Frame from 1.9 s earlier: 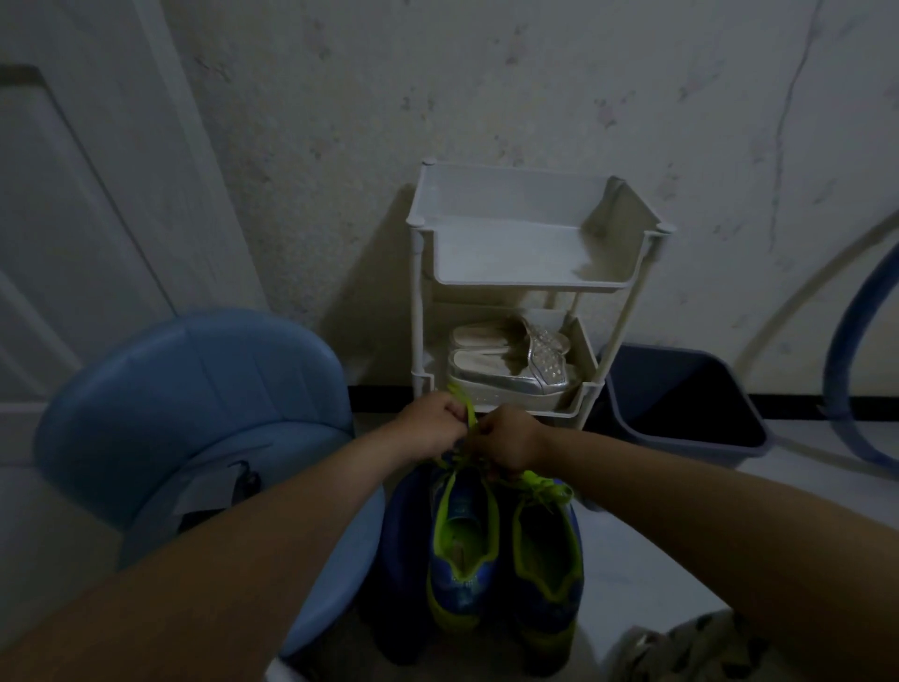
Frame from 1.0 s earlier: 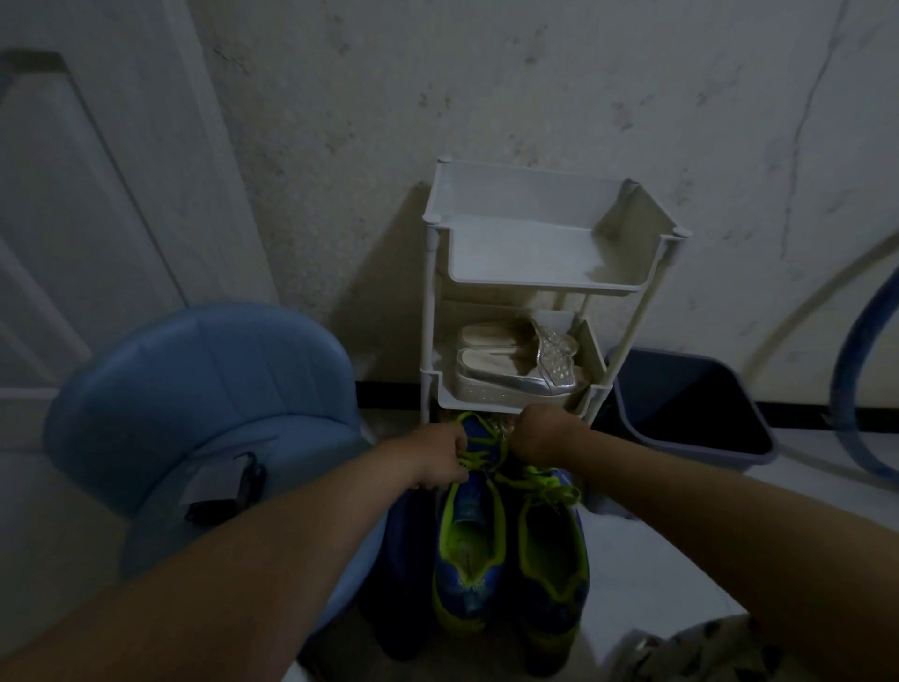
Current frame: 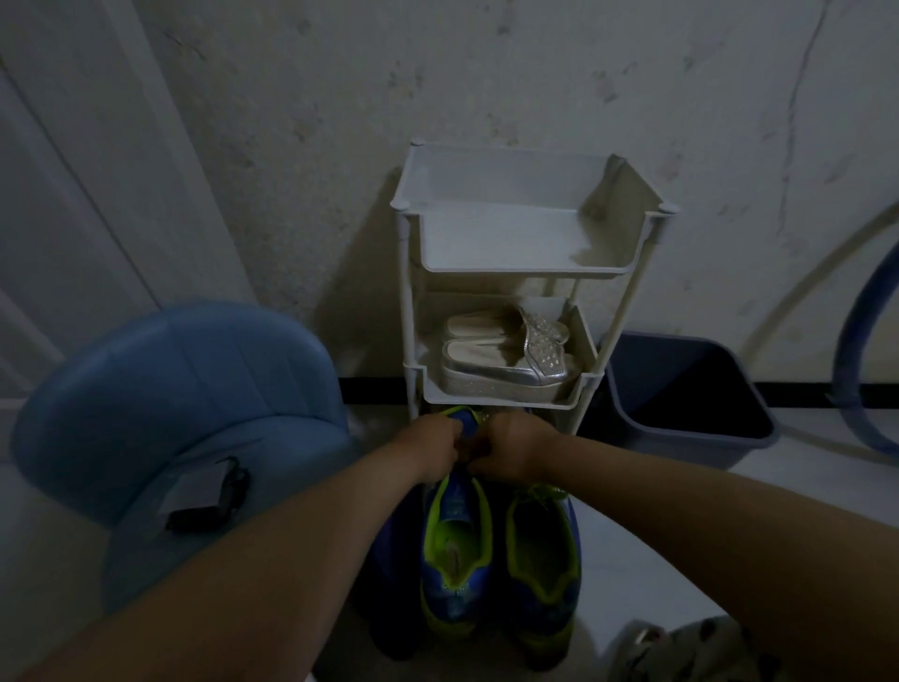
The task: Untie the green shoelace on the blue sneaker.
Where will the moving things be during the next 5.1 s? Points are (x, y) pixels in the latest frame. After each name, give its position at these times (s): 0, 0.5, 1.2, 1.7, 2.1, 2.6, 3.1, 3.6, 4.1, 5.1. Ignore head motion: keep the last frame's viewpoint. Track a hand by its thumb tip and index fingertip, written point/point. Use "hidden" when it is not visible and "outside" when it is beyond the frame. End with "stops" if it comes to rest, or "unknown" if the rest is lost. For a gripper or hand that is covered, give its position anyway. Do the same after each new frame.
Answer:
neon green shoelace: (462, 453) (458, 457) (458, 452) (451, 449) (453, 448) (455, 445) (442, 433) (451, 459) (436, 449) (422, 458)
left hand: (453, 450)/(450, 453) (438, 447)/(439, 457) (453, 469)/(443, 468) (439, 436)/(455, 433) (452, 430)/(456, 444) (448, 438)/(469, 432) (417, 383)/(420, 391) (457, 454)/(450, 461) (420, 409)/(418, 391) (378, 407)/(373, 419)
right hand: (469, 469)/(481, 458) (461, 471)/(472, 470) (456, 463)/(461, 458) (465, 456)/(467, 456) (464, 458)/(474, 464) (461, 456)/(476, 458) (463, 462)/(471, 460) (461, 459)/(471, 464) (463, 463)/(468, 463) (461, 461)/(457, 458)

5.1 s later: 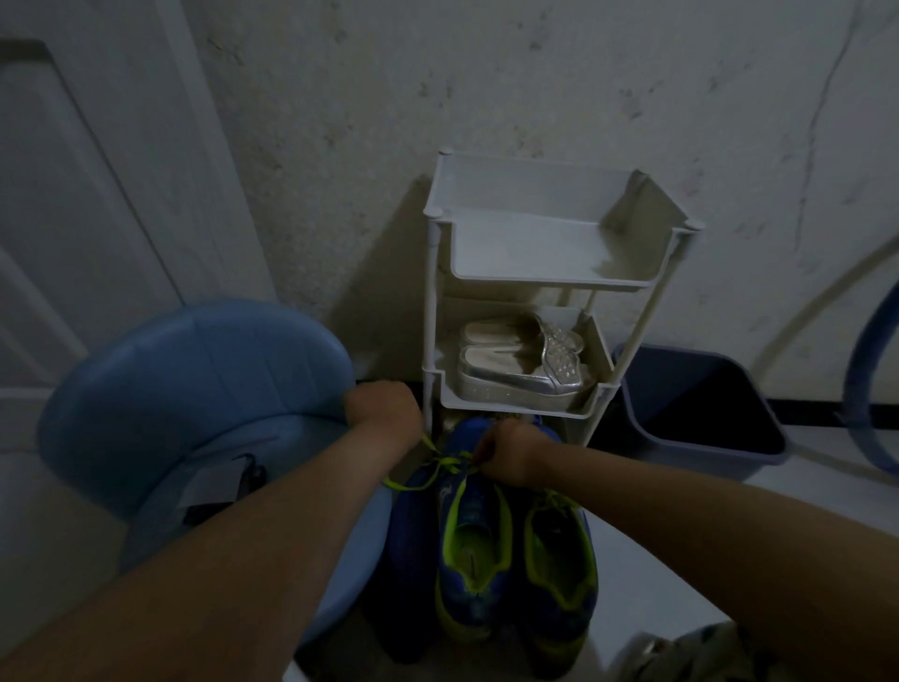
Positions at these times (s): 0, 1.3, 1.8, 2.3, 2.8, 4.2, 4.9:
neon green shoelace: (440, 461) (470, 459) (475, 457) (485, 447) (485, 445) (485, 425) (479, 417)
left hand: (398, 410)/(393, 421) (469, 482)/(459, 461) (470, 480)/(467, 462) (473, 447)/(472, 459) (479, 460)/(468, 465) (481, 453)/(475, 461) (475, 392)/(482, 406)
right hand: (479, 466)/(474, 463) (483, 460)/(484, 465) (494, 464)/(487, 448) (507, 448)/(485, 425) (494, 424)/(491, 433) (489, 381)/(490, 403) (477, 431)/(485, 446)

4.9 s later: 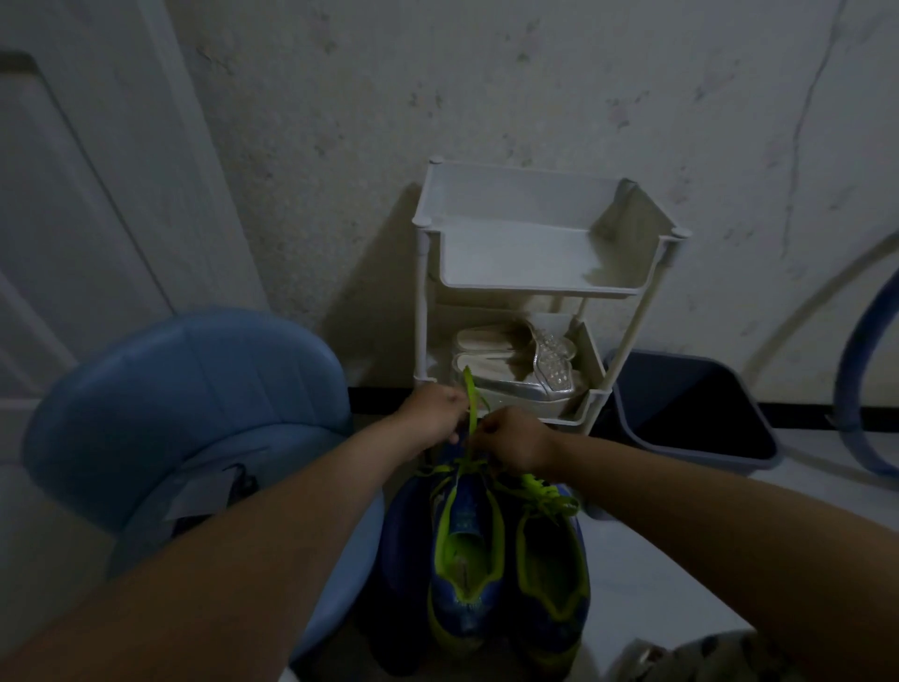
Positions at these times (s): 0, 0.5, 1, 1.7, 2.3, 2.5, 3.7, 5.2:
neon green shoelace: (471, 425) (474, 417) (482, 421) (495, 416) (484, 431) (477, 439) (457, 448) (457, 448)
left hand: (466, 400)/(473, 414) (461, 445)/(460, 456) (475, 432)/(473, 421) (467, 453)/(468, 453) (450, 446)/(449, 449) (453, 446)/(456, 452) (451, 421)/(453, 430) (452, 415)/(473, 413)
right hand: (468, 439)/(476, 454) (481, 407)/(474, 424) (476, 450)/(484, 461) (495, 454)/(490, 429) (478, 472)/(479, 465) (481, 471)/(475, 460) (480, 474)/(472, 465) (470, 447)/(473, 453)

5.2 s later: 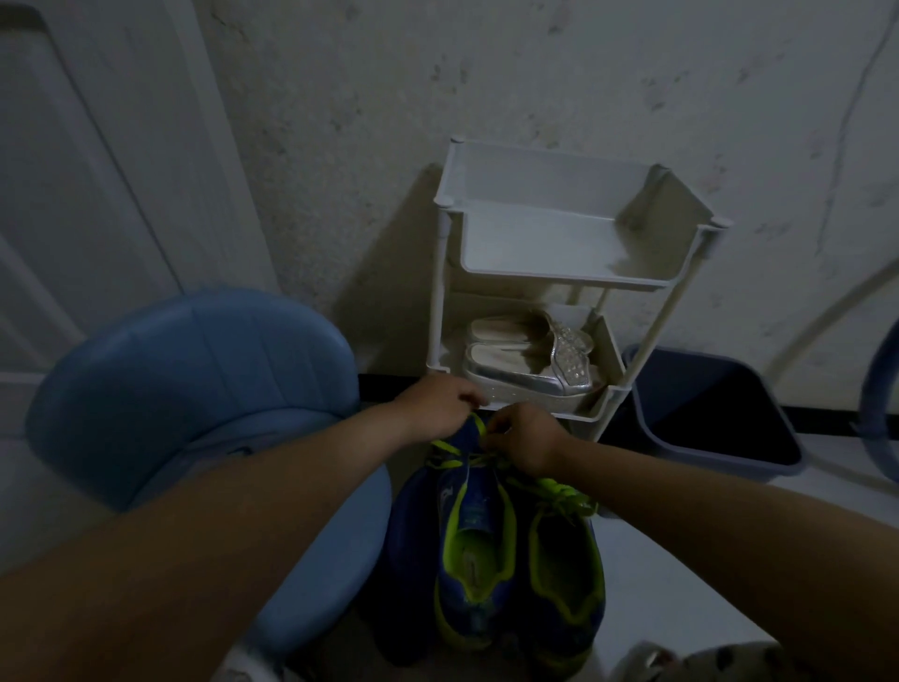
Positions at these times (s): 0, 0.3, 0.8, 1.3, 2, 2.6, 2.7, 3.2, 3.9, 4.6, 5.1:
neon green shoelace: (469, 440) (466, 443) (460, 427) (466, 446) (467, 443) (445, 427) (454, 415) (428, 462) (472, 451) (471, 445) (477, 436)
left hand: (465, 407)/(488, 405) (479, 422)/(472, 431) (434, 361)/(435, 377) (480, 414)/(478, 423) (468, 385)/(491, 370) (432, 331)/(440, 351) (427, 334)/(434, 358) (404, 450)/(397, 448) (462, 473)/(468, 444) (476, 417)/(477, 434) (476, 458)/(468, 466)
right hand: (483, 440)/(486, 446) (479, 441)/(480, 442) (479, 460)/(485, 464) (482, 423)/(479, 431) (477, 430)/(480, 439) (473, 453)/(475, 457) (475, 453)/(476, 457) (471, 459)/(467, 453) (484, 435)/(487, 429) (485, 434)/(485, 439) (490, 413)/(491, 427)

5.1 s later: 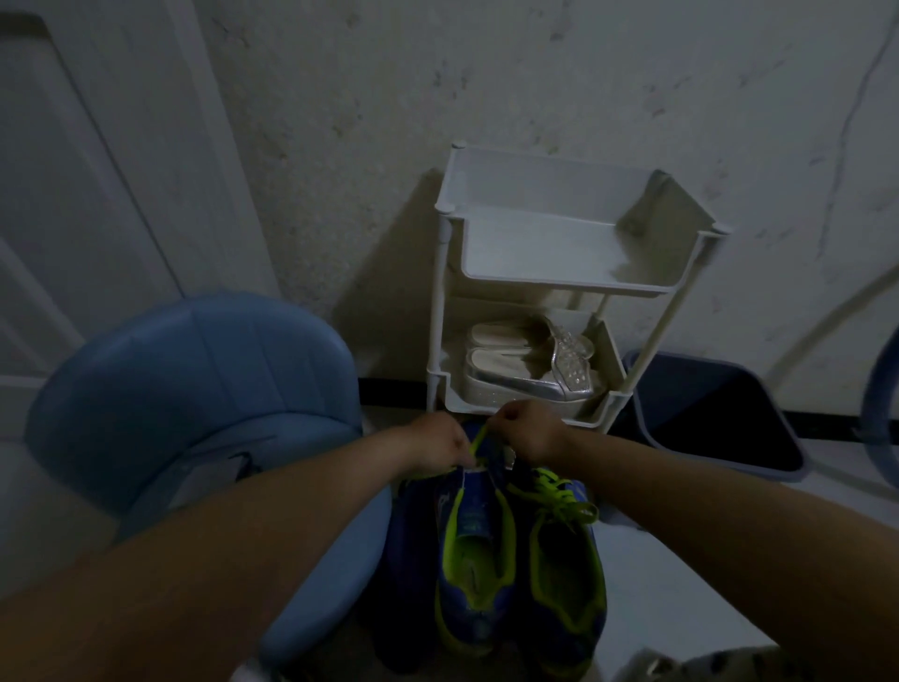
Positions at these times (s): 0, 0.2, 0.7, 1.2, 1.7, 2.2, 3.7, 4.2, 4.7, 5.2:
neon green shoelace: (478, 442) (474, 430) (476, 430) (483, 423) (476, 419) (487, 417) (498, 402) (479, 413) (487, 420) (485, 425)
blue sneaker with green trim: (475, 544) (475, 544) (475, 544) (475, 544) (475, 544) (475, 544) (476, 540) (471, 548) (463, 562) (464, 562)
left hand: (476, 464)/(468, 472) (485, 404)/(480, 413) (488, 403)/(486, 411) (477, 459)/(462, 468) (486, 386)/(485, 402) (472, 456)/(461, 468) (487, 480)/(477, 439) (467, 489)/(477, 452) (475, 478)/(474, 469) (470, 453)/(475, 460)
right hand: (490, 419)/(491, 433) (496, 426)/(498, 441) (478, 443)/(479, 455) (490, 388)/(490, 410) (474, 438)/(480, 452) (496, 379)/(501, 402) (500, 401)/(502, 418) (491, 450)/(481, 434) (501, 476)/(503, 469) (474, 486)/(488, 471)

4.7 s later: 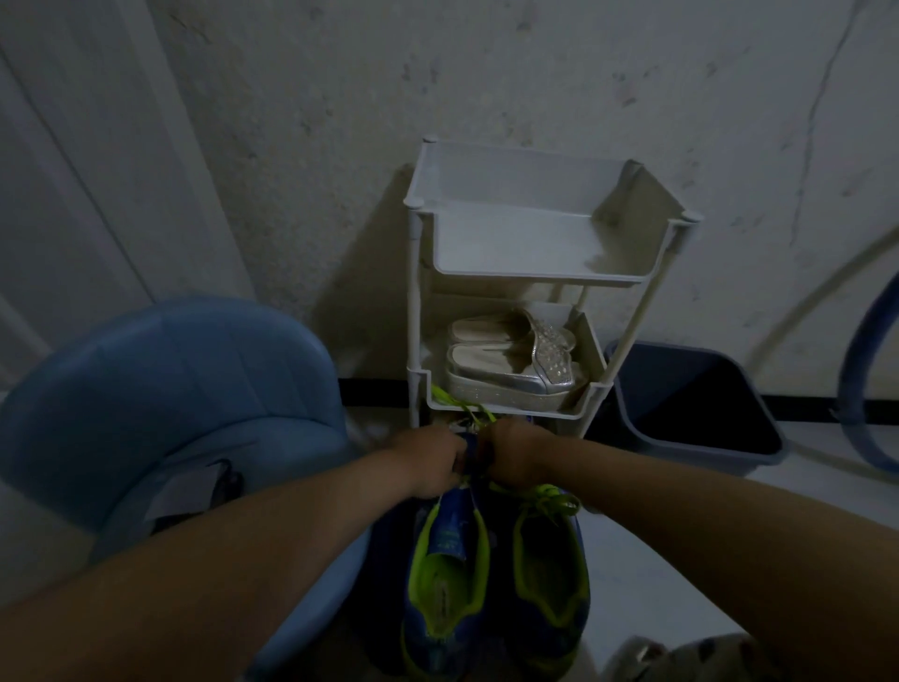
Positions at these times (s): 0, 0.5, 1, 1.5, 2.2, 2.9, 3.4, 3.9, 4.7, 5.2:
neon green shoelace: (469, 416) (466, 422) (457, 427) (443, 432) (427, 426) (426, 436) (419, 450) (414, 442) (422, 426) (423, 442)
left hand: (458, 475)/(457, 466) (453, 450)/(457, 456) (439, 443)/(433, 456) (437, 427)/(434, 445) (412, 377)/(412, 396) (411, 398)/(407, 414) (433, 413)/(420, 429) (399, 364)/(405, 380) (412, 356)/(413, 377) (424, 403)/(440, 427)
right hand: (484, 472)/(487, 464) (456, 483)/(472, 467) (457, 488)/(462, 465) (452, 490)/(455, 470) (452, 488)/(450, 465) (445, 455)/(444, 459) (441, 438)/(442, 445) (441, 456)/(452, 465) (442, 460)/(441, 468) (439, 424)/(446, 438)

